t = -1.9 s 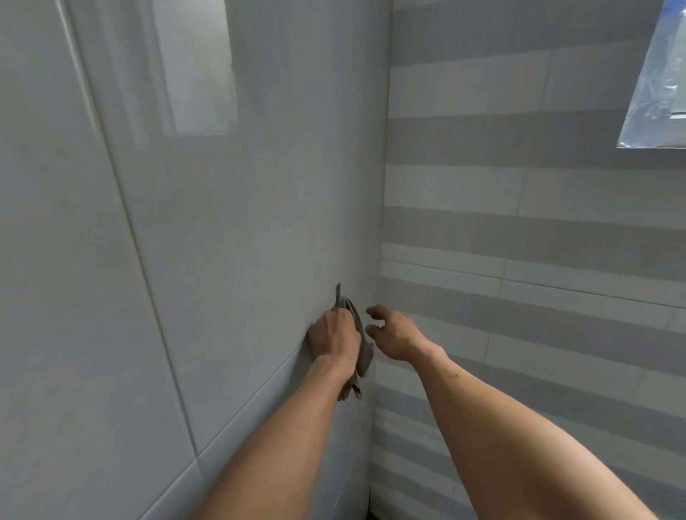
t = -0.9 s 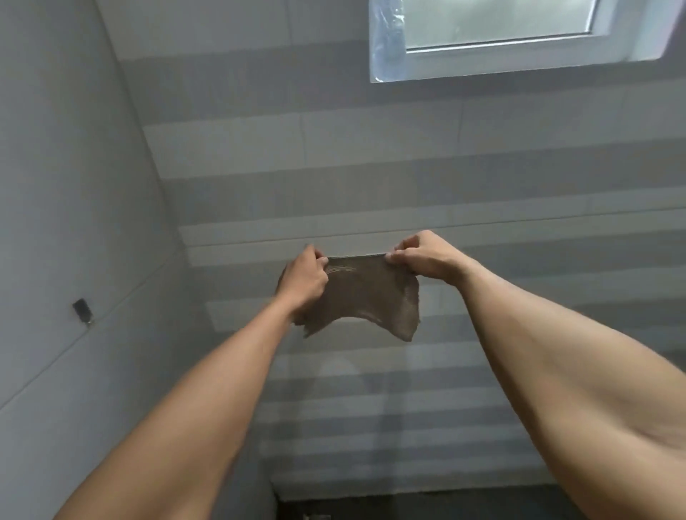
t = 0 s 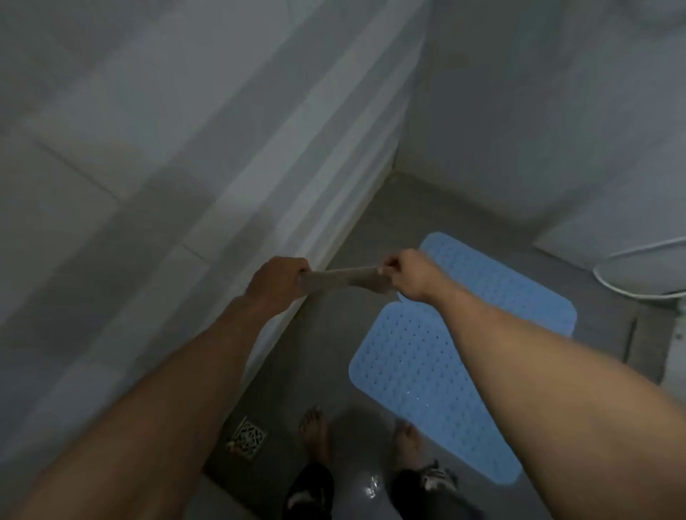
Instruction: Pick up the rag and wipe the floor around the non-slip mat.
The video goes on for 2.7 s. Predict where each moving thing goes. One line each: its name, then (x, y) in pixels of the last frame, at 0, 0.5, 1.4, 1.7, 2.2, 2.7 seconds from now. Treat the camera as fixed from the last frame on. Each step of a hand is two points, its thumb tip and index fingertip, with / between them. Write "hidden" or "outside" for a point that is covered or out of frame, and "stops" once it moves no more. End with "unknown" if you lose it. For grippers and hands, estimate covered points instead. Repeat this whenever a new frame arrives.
brown rag: (343, 280) (326, 352) (336, 331) (343, 315) (374, 258) (388, 228)
left hand: (293, 281)/(305, 280) (304, 340)/(305, 340) (331, 332)/(328, 316) (338, 313)/(337, 297) (370, 256)/(370, 244) (384, 227)/(386, 215)
right hand: (379, 270)/(379, 273) (347, 349)/(349, 351) (340, 338)/(346, 326) (346, 319)/(353, 306) (378, 263)/(386, 252) (392, 233)/(400, 222)

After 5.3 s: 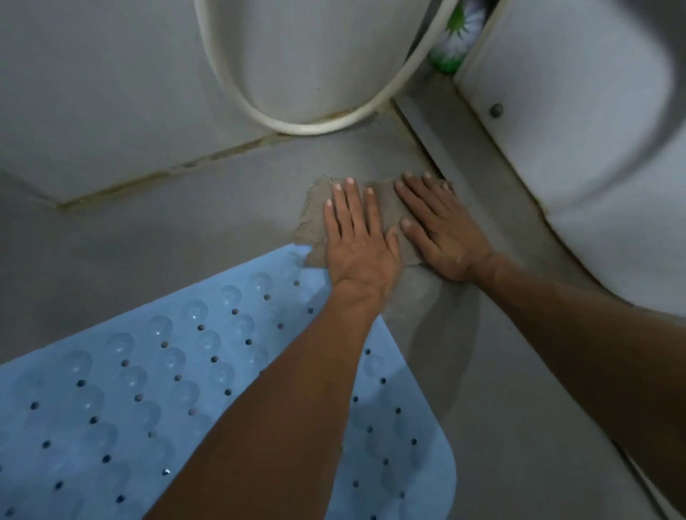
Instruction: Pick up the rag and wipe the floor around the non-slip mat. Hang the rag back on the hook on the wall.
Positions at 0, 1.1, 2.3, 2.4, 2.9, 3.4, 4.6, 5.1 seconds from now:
brown rag: (386, 214) (511, 410) outside outside outside outside outside outside
left hand: (390, 224)/(363, 186) (516, 438)/(491, 385) outside outside outside outside outside outside
right hand: (407, 222)/(403, 186) (534, 427)/(539, 380) outside outside outside outside outside outside

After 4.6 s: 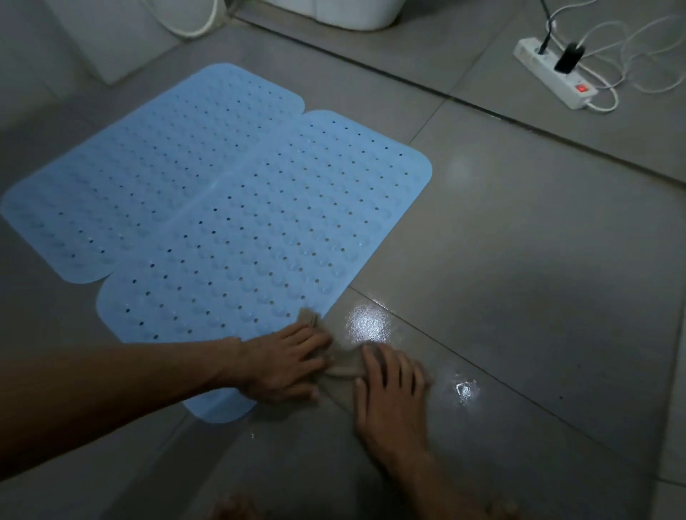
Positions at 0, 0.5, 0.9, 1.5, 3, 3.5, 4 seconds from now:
brown rag: (343, 362) (295, 320) (318, 48) hidden hidden hidden hidden
left hand: (321, 384)/(321, 356) (280, 309)/(296, 309) (269, 65)/(262, 38) unknown
right hand: (360, 383)/(367, 354) (337, 314)/(327, 284) (375, 53)/(373, 41) unknown

